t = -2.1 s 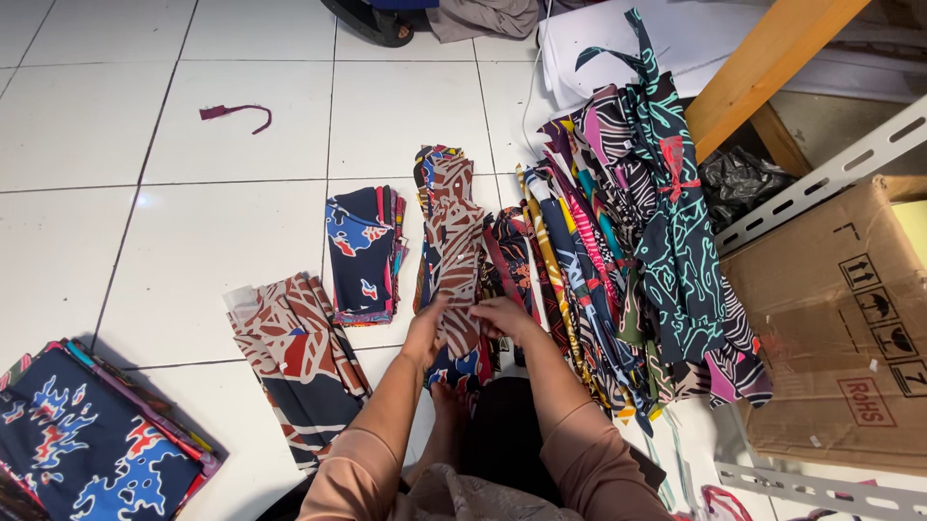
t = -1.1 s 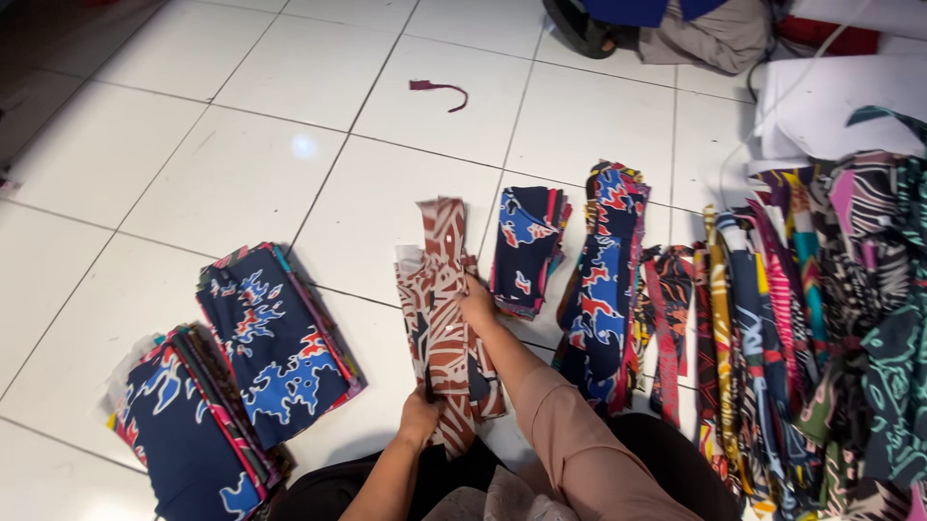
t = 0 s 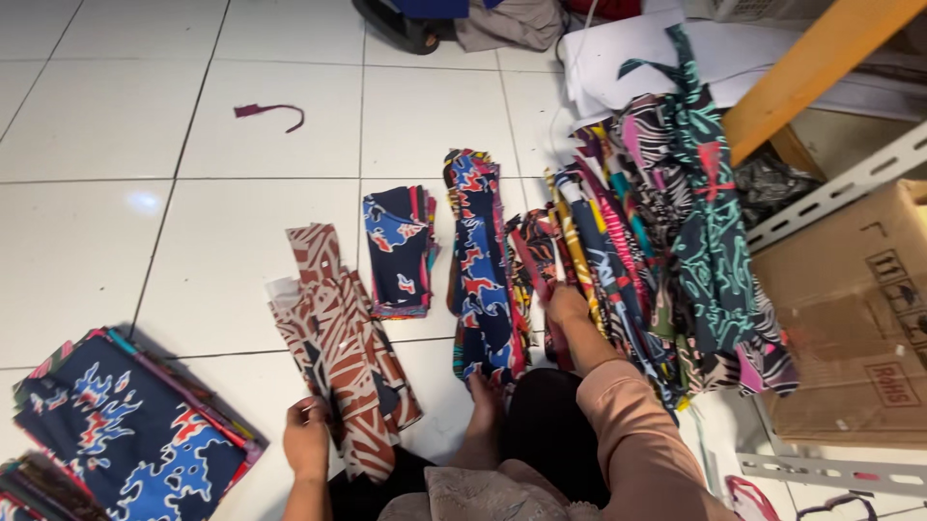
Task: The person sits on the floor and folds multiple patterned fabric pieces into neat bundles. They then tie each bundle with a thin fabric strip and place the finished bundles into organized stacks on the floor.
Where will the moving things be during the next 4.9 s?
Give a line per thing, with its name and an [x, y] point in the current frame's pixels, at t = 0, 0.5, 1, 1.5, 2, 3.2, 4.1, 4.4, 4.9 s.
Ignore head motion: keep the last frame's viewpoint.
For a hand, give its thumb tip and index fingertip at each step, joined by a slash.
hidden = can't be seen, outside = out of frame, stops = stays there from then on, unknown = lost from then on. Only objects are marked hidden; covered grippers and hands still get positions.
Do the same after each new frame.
maroon fabric tie strip: [533, 278] [533, 278] [543, 293] [556, 306] [574, 298] [552, 450] [578, 308] [591, 330] [575, 478]
dark pink fabric tie strip: hidden hidden hidden hidden hidden hidden [552, 311] [552, 302] [552, 287]
left hand: [316, 406]/[315, 406] [339, 435]/[338, 430] [349, 438]/[348, 430] [359, 451]/[355, 443] [365, 447]/[359, 440] [521, 409]/[515, 408] [545, 309]/[532, 315] [565, 315]/[554, 308] [437, 414]/[420, 394]
right hand: [537, 300]/[551, 283] [549, 265]/[551, 264] [535, 289]/[544, 288] [546, 286]/[548, 277] [570, 270]/[566, 271] [537, 415]/[529, 404] [584, 280]/[582, 276] [576, 307]/[557, 293] [620, 458]/[593, 410]

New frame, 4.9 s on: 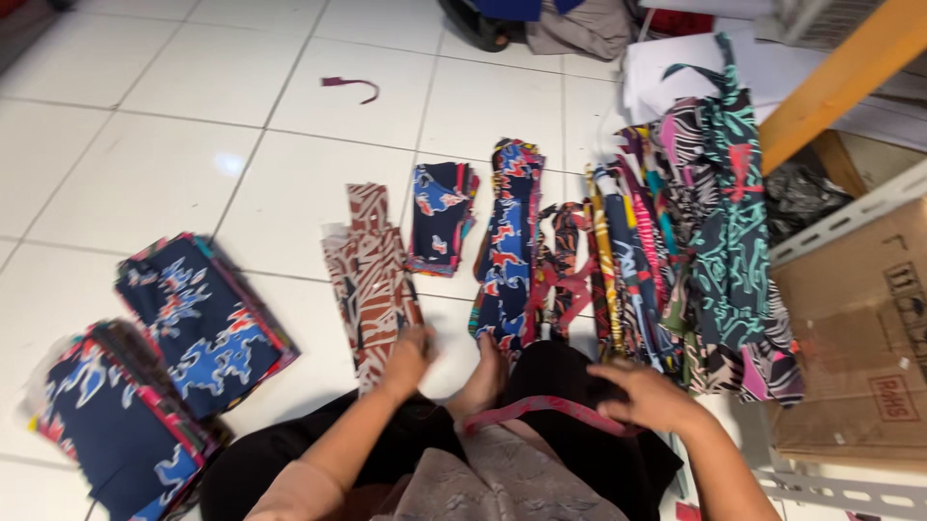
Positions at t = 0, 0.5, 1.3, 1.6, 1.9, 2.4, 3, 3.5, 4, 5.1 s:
brown patterned fabric bundle: [372, 301] [378, 296] [348, 323] [415, 309] [570, 331] [566, 400] [555, 404] [561, 404] [556, 402] [553, 394]
maroon fabric tie strip: [543, 405] [543, 405] [543, 405] [570, 405] [594, 405] [628, 404] [510, 406] [572, 396] [563, 404] [567, 381]
left hand: [443, 351]/[432, 332] [357, 322]/[344, 330] [351, 314]/[348, 313] [416, 314]/[405, 287] [583, 342]/[573, 314] [581, 414]/[547, 378] [498, 420]/[498, 409] [556, 407]/[583, 390] [557, 402]/[562, 395] [560, 388]/[558, 382]
right hand: [599, 413]/[583, 367] [392, 302]/[409, 304] [368, 353]/[368, 333] [444, 357]/[450, 299] [599, 403]/[623, 339] [653, 401]/[644, 396] [568, 406]/[567, 385] [581, 418]/[573, 411] [589, 407]/[574, 381] [578, 380]/[572, 379]

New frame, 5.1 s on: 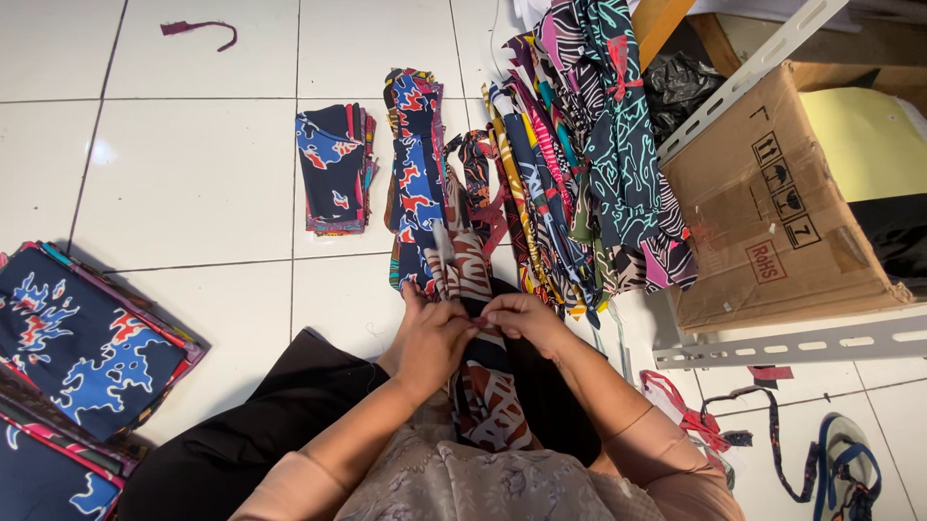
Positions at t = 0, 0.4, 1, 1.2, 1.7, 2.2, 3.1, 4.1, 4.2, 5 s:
brown patterned fabric bundle: [478, 336] [479, 332] [474, 339] [475, 337] [477, 338] [479, 339] [445, 324] [199, 267] [179, 268] [143, 252]
maroon fabric tie strip: [479, 323] [484, 319] [484, 327] [485, 319] [468, 307] [482, 321] [449, 325] [180, 236] [157, 237] [140, 231]
navy fabric panel with blue and red splashes: [80, 340] [80, 340] [80, 340] [80, 340] [80, 340] [80, 340] [80, 340] [58, 345] stops
left hand: [471, 330]/[468, 326] [477, 327]/[476, 333] [484, 332]/[485, 322] [480, 322]/[484, 317] [466, 311]/[461, 286] [478, 323]/[476, 311] [428, 291]/[426, 288] [96, 395]/[43, 416] [86, 398]/[28, 423] [54, 393]/[42, 414]
right hand: [495, 318]/[490, 319] [503, 316]/[505, 312] [496, 315]/[492, 323] [494, 309]/[480, 300] [486, 325]/[477, 313] [491, 322]/[486, 323] [460, 380]/[470, 314] [212, 287]/[206, 267] [196, 285]/[197, 256] [145, 353]/[158, 338]

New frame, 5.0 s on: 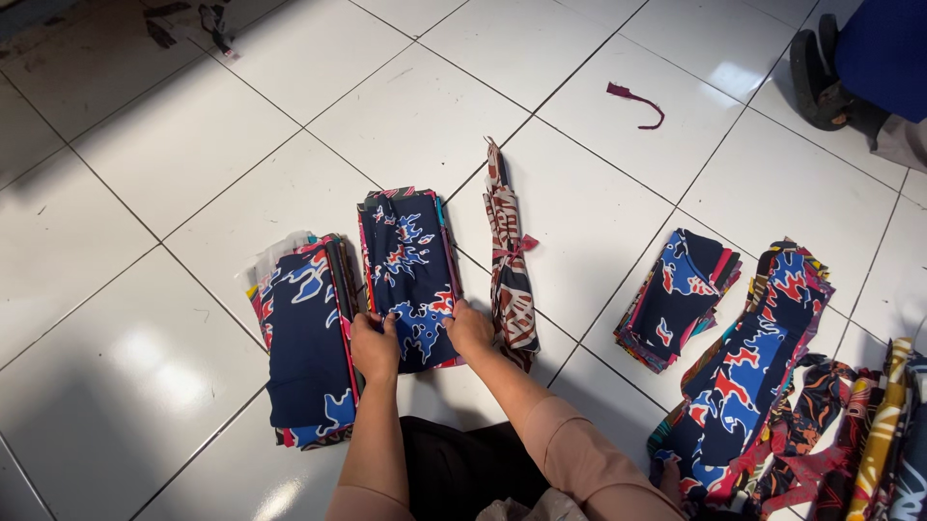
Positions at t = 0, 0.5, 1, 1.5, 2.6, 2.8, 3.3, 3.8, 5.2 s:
navy fabric panel with blue and red splashes: [410, 282] [421, 282] [578, 370] [583, 368] hidden hidden hidden hidden hidden
mostly plain navy fabric panel: [307, 342] [307, 342] [303, 342] [386, 337] [566, 371] [574, 368] [573, 368] [568, 366] [600, 370]
small navy patterned fabric piece: [676, 297] [676, 297] [676, 297] [676, 297] [676, 297] [676, 297] [673, 292] [613, 352] [593, 338]
left hand: [391, 315]/[376, 323] [371, 315]/[360, 319] [348, 351]/[334, 354] [425, 377]/[422, 368] [520, 350]/[501, 337] [542, 363]/[533, 338] [543, 369]/[523, 344] [553, 353]/[560, 358] [676, 437]/[660, 419]
right hand: [443, 320]/[457, 315] [443, 292]/[439, 270] [595, 393]/[593, 376] [566, 382]/[529, 375] [590, 378]/[597, 354] [596, 380]/[608, 358] [638, 316]/[641, 313] [582, 409]/[573, 389] [758, 416]/[766, 404]

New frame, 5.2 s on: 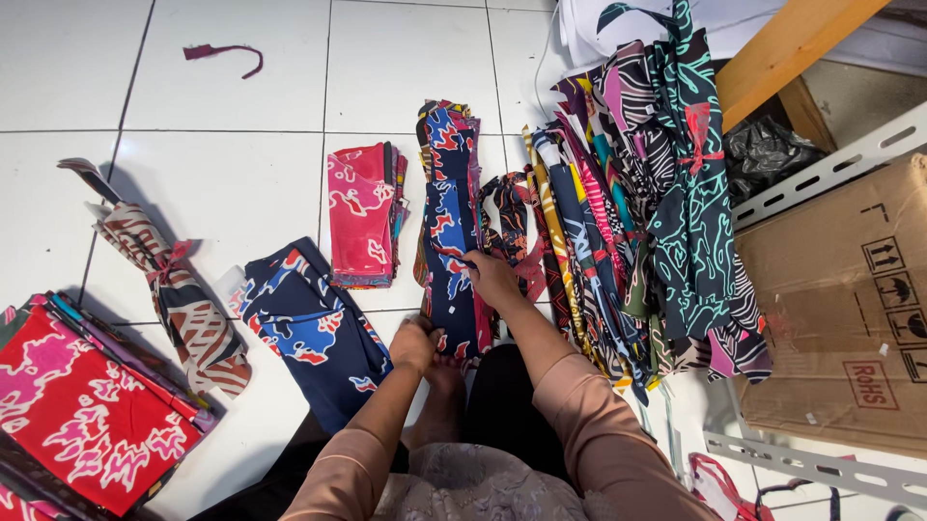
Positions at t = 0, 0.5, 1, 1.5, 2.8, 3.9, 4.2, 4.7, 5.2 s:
dark pink fabric tie strip: [529, 268] [529, 268] [529, 268] [529, 268] [529, 268] [530, 263] [539, 256] [482, 345] [612, 404]
long navy patterned fabric bundle: [452, 239] [453, 244] [454, 237] [457, 267] [280, 349] [294, 343] [302, 359] [333, 345] [580, 433]
left hand: [442, 331]/[426, 327] [444, 306]/[436, 297] [440, 288]/[441, 286] [453, 326]/[448, 305] [307, 374]/[315, 374] [322, 375]/[319, 382] [313, 368]/[309, 375] [387, 431]/[382, 417] [581, 455]/[562, 448]
right hand: [469, 272]/[468, 259] [472, 260]/[474, 248] [457, 277]/[455, 272] [471, 231]/[460, 238] [333, 397]/[318, 363] [500, 289]/[498, 284] [545, 231]/[546, 230] [526, 351]/[517, 340] [666, 405]/[663, 408]

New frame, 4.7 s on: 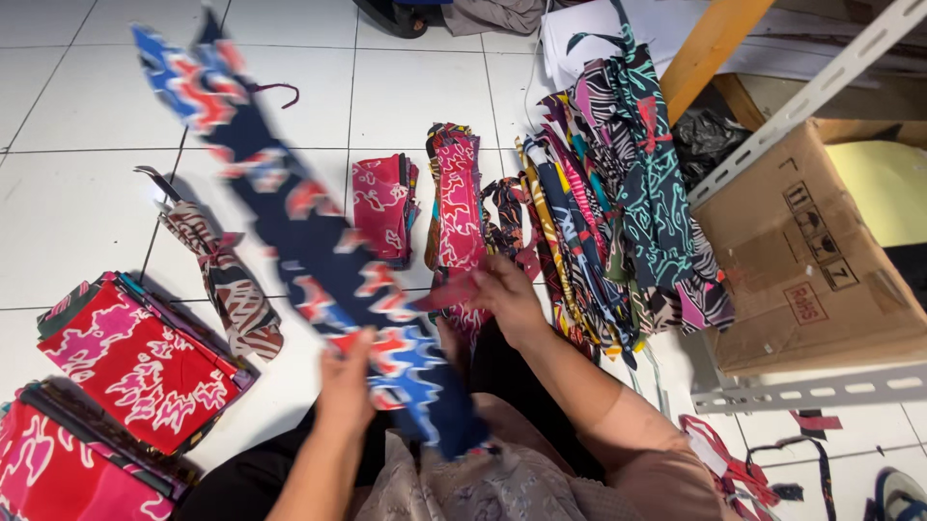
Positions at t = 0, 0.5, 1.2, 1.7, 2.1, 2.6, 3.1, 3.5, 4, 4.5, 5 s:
dark pink fabric tie strip: [455, 292] [579, 361] [470, 339] [500, 309] [500, 311] [500, 314] [521, 334] [520, 338] [531, 334] [540, 342] [515, 330]
long navy patterned fabric bundle: [326, 260] [538, 365] [519, 373] [521, 360] [521, 346] [516, 341] [520, 342] [518, 346] [522, 342] [517, 326] [518, 339]
left hand: [368, 335]/[365, 331] [542, 388]/[528, 388] [471, 336]/[478, 342] [491, 323]/[492, 324] [519, 341]/[529, 333] [512, 326]/[517, 338] [513, 341]/[522, 327] [507, 336]/[508, 332] [535, 322]/[538, 319] [520, 324]/[533, 315] [523, 327]/[524, 327]
right hand: [481, 276]/[475, 270] [615, 344]/[613, 346] [532, 343]/[533, 339] [530, 310]/[528, 307] [520, 337]/[513, 329] [525, 326]/[524, 310] [534, 335]/[531, 334] [542, 332]/[534, 326] [545, 335]/[546, 331] [566, 332]/[567, 335] [534, 330]/[529, 322]

